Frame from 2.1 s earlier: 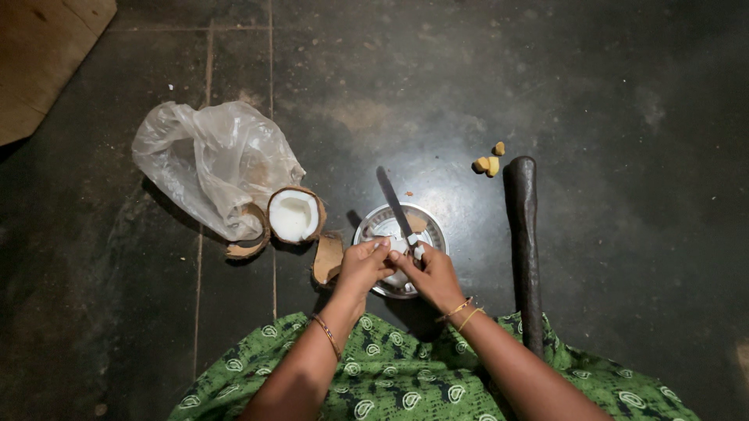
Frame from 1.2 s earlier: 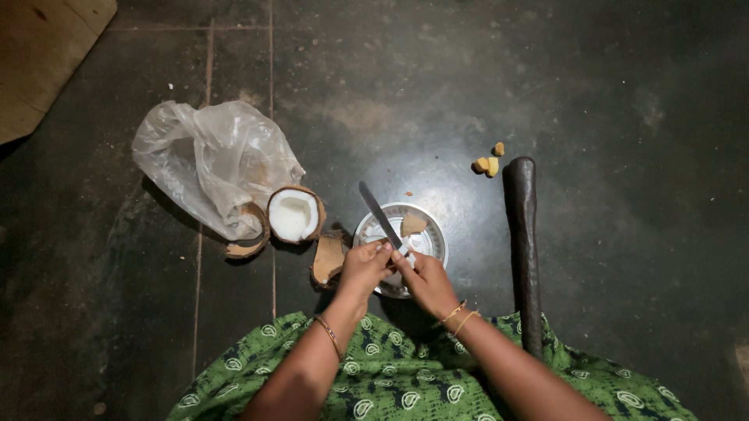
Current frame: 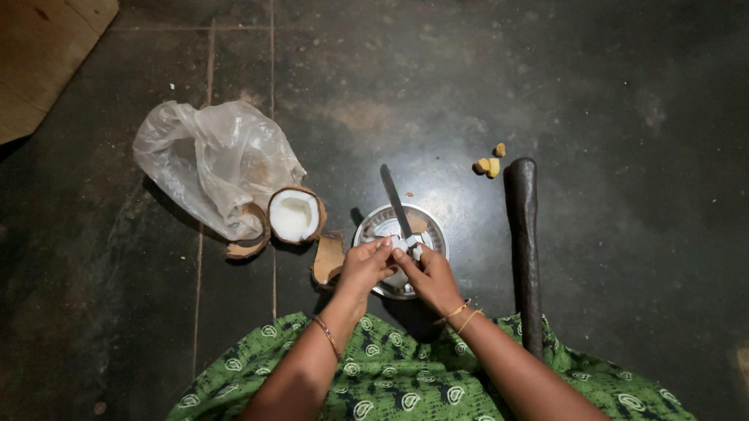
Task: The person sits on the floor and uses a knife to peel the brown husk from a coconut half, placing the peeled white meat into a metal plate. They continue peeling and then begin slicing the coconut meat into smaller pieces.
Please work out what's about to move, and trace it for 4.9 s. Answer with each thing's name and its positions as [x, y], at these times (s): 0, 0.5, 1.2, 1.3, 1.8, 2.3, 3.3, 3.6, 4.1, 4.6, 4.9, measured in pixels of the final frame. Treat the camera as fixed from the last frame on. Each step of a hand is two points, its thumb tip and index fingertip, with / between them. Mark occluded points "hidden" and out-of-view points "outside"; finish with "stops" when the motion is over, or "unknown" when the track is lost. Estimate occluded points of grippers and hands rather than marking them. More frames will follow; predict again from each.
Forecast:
long kitchen knife: [403, 219] [391, 225] [401, 219] [401, 218] [401, 220] [395, 224] [404, 217] [404, 219] [398, 224] [390, 228] [405, 217]

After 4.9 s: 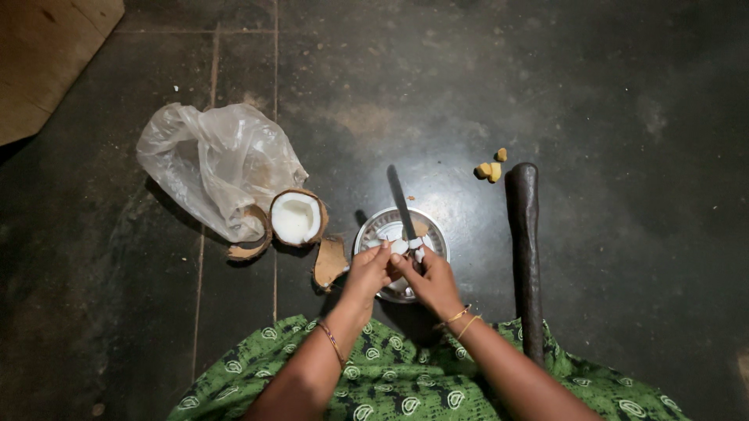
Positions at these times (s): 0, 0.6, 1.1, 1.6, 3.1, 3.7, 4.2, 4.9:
long kitchen knife: [407, 220] [409, 220] [401, 226] [393, 231] [402, 220] [401, 220] [400, 224] [400, 226]
left hand: [387, 243]/[404, 251] [389, 243]/[405, 254] [389, 248]/[405, 260] [390, 250]/[406, 259] [383, 244]/[389, 247] stops

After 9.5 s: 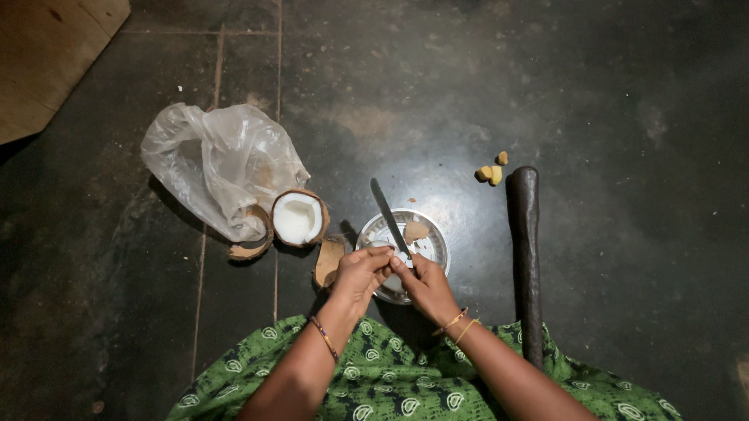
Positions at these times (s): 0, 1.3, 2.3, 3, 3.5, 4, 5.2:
right hand: [395, 261]/[398, 277] [410, 249]/[409, 275] [394, 264]/[390, 263] [396, 262]/[394, 272] stops

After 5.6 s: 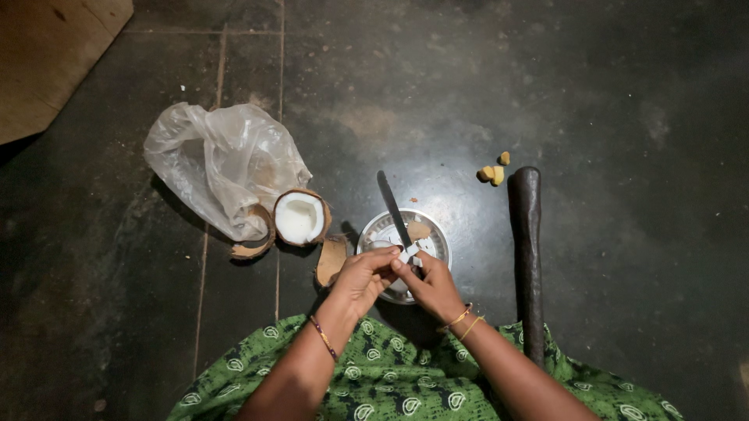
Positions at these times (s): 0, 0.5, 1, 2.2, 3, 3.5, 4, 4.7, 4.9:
long kitchen knife: [400, 226] [398, 229] [390, 236] [398, 231] [408, 225] [405, 228] [399, 232] [426, 221] [420, 224]
left hand: [392, 253]/[397, 250] [391, 256]/[394, 252] [391, 257]/[393, 254] [393, 254]/[397, 250] [396, 258]/[400, 253] [398, 258]/[402, 253] [396, 257]/[400, 253] [379, 246]/[381, 242] [379, 248]/[380, 241]
right hand: [395, 264]/[399, 270] [397, 264]/[400, 275] [399, 260]/[407, 284] [405, 256]/[405, 277] [404, 257]/[403, 270] [407, 256]/[406, 275] [405, 256]/[405, 276] [418, 252]/[436, 254] [420, 257]/[432, 243]

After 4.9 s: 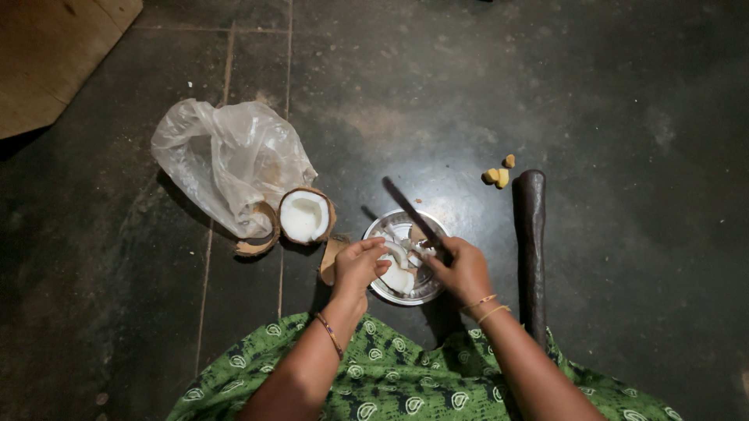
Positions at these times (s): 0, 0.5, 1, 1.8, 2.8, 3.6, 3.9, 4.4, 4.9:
long kitchen knife: [424, 226] [407, 237] [416, 231] [416, 223] [396, 234] [399, 231] [392, 237] [402, 229] [403, 229]
left hand: [383, 249]/[384, 242] [383, 248]/[385, 242] [408, 266]/[410, 249] [399, 249]/[405, 245] [397, 254]/[401, 252] [397, 255]/[401, 252] [397, 256]/[401, 254] [399, 248]/[403, 247] [397, 253]/[400, 253]
right hand: [424, 259]/[436, 245] [424, 273]/[427, 251] [419, 260]/[420, 259] [406, 266]/[413, 253] [404, 260]/[411, 272] [404, 262]/[418, 272] [404, 262]/[422, 283] [401, 267]/[412, 267] [403, 261]/[413, 265]

